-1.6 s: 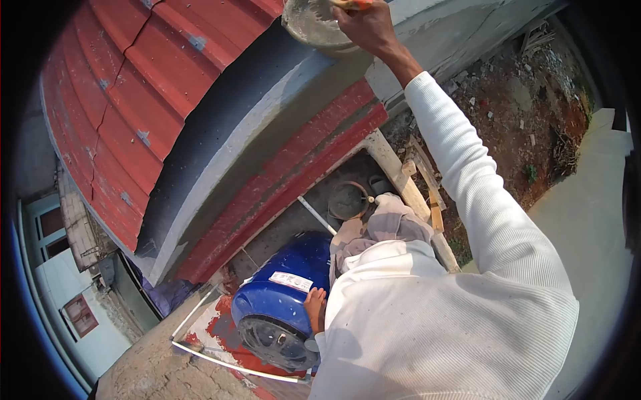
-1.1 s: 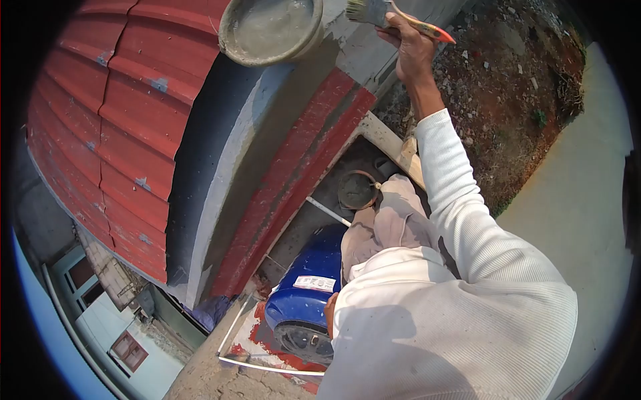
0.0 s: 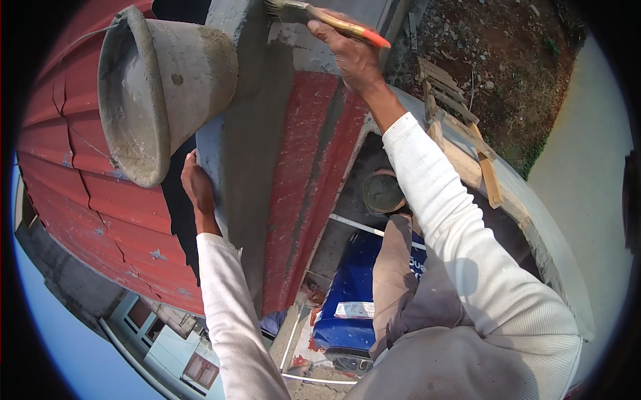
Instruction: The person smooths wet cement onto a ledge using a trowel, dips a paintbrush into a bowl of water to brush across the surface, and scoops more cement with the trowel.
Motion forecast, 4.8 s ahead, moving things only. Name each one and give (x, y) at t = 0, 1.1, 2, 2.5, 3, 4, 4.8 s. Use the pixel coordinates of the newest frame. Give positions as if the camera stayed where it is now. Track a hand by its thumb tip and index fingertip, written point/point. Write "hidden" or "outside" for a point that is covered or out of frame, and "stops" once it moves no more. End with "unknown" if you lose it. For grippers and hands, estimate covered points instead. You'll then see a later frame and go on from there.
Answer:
paintbrush with orange-tipped handle: (325, 19) (343, 54) (274, 195) (326, 26) (333, 209) (90, 165) (130, 197)
left hand: (190, 154)/(200, 147) (191, 155)/(205, 165) (192, 157)/(197, 177) (193, 155)/(198, 161) (183, 159)/(191, 159) (413, 320)/(422, 311) (389, 305)/(393, 298)
right hand: (311, 26)/(311, 12) (333, 59)/(330, 51) (274, 199)/(264, 189) (319, 32)/(316, 19) (323, 230)/(313, 211) (111, 157)/(124, 113) (432, 259)/(439, 246)

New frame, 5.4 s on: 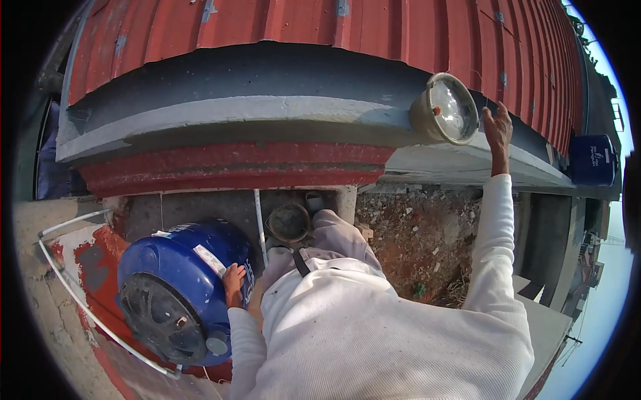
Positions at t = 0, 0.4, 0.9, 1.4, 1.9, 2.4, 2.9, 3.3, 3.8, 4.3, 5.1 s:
paintbrush with orange-tipped handle: (438, 110) (438, 110) (414, 104) (200, 90) (103, 141) (101, 143) (111, 138) stops
grey bucket of water: (445, 110) (444, 112) (434, 100) (234, 65) (127, 113) (127, 114) (135, 113) stops
left hand: (234, 264)/(236, 262) (277, 287)/(279, 286) (249, 256)/(252, 255) (255, 273)/(258, 271) (271, 302)/(275, 298) (266, 294)/(270, 290) (242, 285)/(246, 281) (151, 304)/(154, 300) (150, 284)/(137, 303) (155, 300)/(141, 302) (150, 290)/(137, 304)
right hand: (486, 108)/(501, 101) (479, 83)/(484, 95) (465, 63)/(476, 73) outside (89, 91)/(96, 84) (87, 92)/(94, 90) (109, 77)/(120, 72) (202, 157)/(209, 156) (320, 212)/(322, 214) (275, 229)/(267, 220) (289, 233)/(291, 230)

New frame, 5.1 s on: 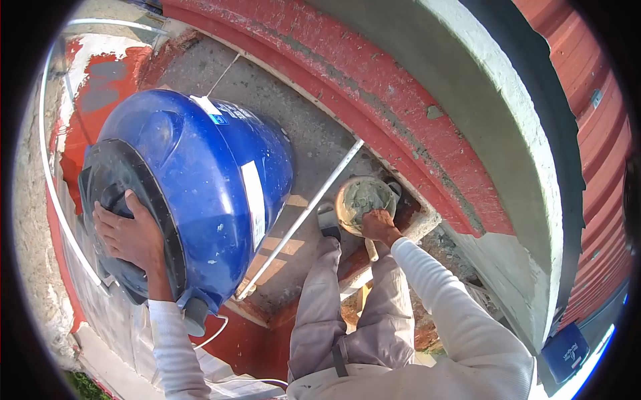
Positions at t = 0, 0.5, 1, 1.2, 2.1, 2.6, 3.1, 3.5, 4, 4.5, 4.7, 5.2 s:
orange bucket of cement: (366, 205) (425, 264) (522, 259) (547, 257) (172, 48) (120, 19) hidden hidden hidden (101, 36) (105, 36) (107, 27)
trowel with wooden handle: (368, 240) (351, 362) outside outside (36, 273) hidden hidden hidden hidden (82, 75) (88, 71) (89, 57)
left hand: (127, 194)/(94, 204) (111, 217)/(81, 220) (108, 221)/(79, 224) (110, 216)/(83, 219) (103, 210)/(82, 214) (103, 196)/(90, 206) (107, 197)/(92, 203) (109, 201)/(93, 206) (100, 204)/(91, 208) (72, 197)/(83, 223) (80, 186)/(87, 218) (82, 181)/(85, 215)
right hand: (367, 226)/(369, 223) (463, 332)/(468, 335) unknown

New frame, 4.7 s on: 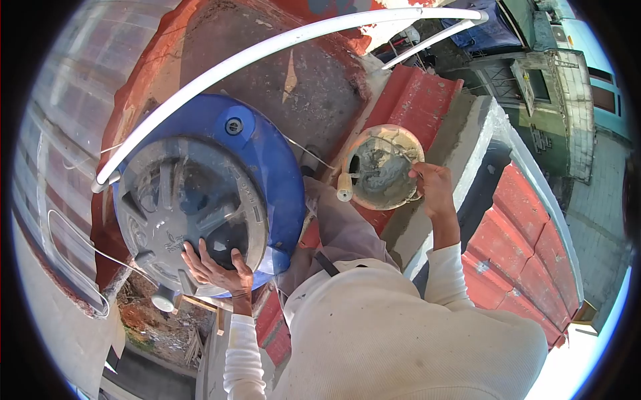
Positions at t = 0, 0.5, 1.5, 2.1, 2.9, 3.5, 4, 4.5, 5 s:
orange bucket of cement: (383, 167) (398, 138) (449, 170) (495, 190) (522, 162) (519, 120) stops
trowel with wooden handle: (349, 179) (370, 135) (431, 156) (485, 203) (522, 163) (516, 126) (517, 119) (516, 122) (529, 132)
left hand: (236, 247)/(200, 237) (239, 243)/(202, 235) (244, 214)/(221, 191) (253, 203)/(231, 184) (355, 125)/(346, 117) (452, 93)/(443, 94) (482, 82)/(474, 88) (516, 42)/(514, 47) (535, 76)/(533, 79)
right hand: (417, 163)/(412, 175) (434, 134)/(430, 145) (499, 179)/(487, 180) (543, 203)/(539, 208) (563, 165)/(560, 172) (548, 124)/(545, 130) (548, 106)/(549, 116) (521, 130)/(522, 137) (533, 147)/(535, 149)

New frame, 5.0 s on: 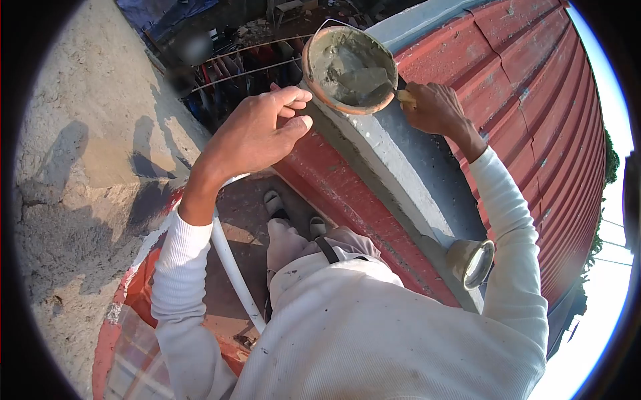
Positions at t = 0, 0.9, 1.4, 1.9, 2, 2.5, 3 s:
trowel with wooden handle: (384, 87) (382, 84) (348, 84) (398, 101) (412, 133) (424, 249) (410, 229)
left hand: (304, 120)/(304, 97) (296, 44)/(306, 48) (303, 45)/(319, 45) (276, 78)/(279, 78) (282, 102)/(282, 101) (427, 178)/(421, 172) (427, 180)/(414, 171)
right hand: (410, 106)/(413, 95) (411, 99)/(417, 97) (368, 92)/(378, 92) (402, 126)/(397, 141) (417, 162)/(408, 169) (417, 259)/(411, 259) (412, 228)/(409, 231)

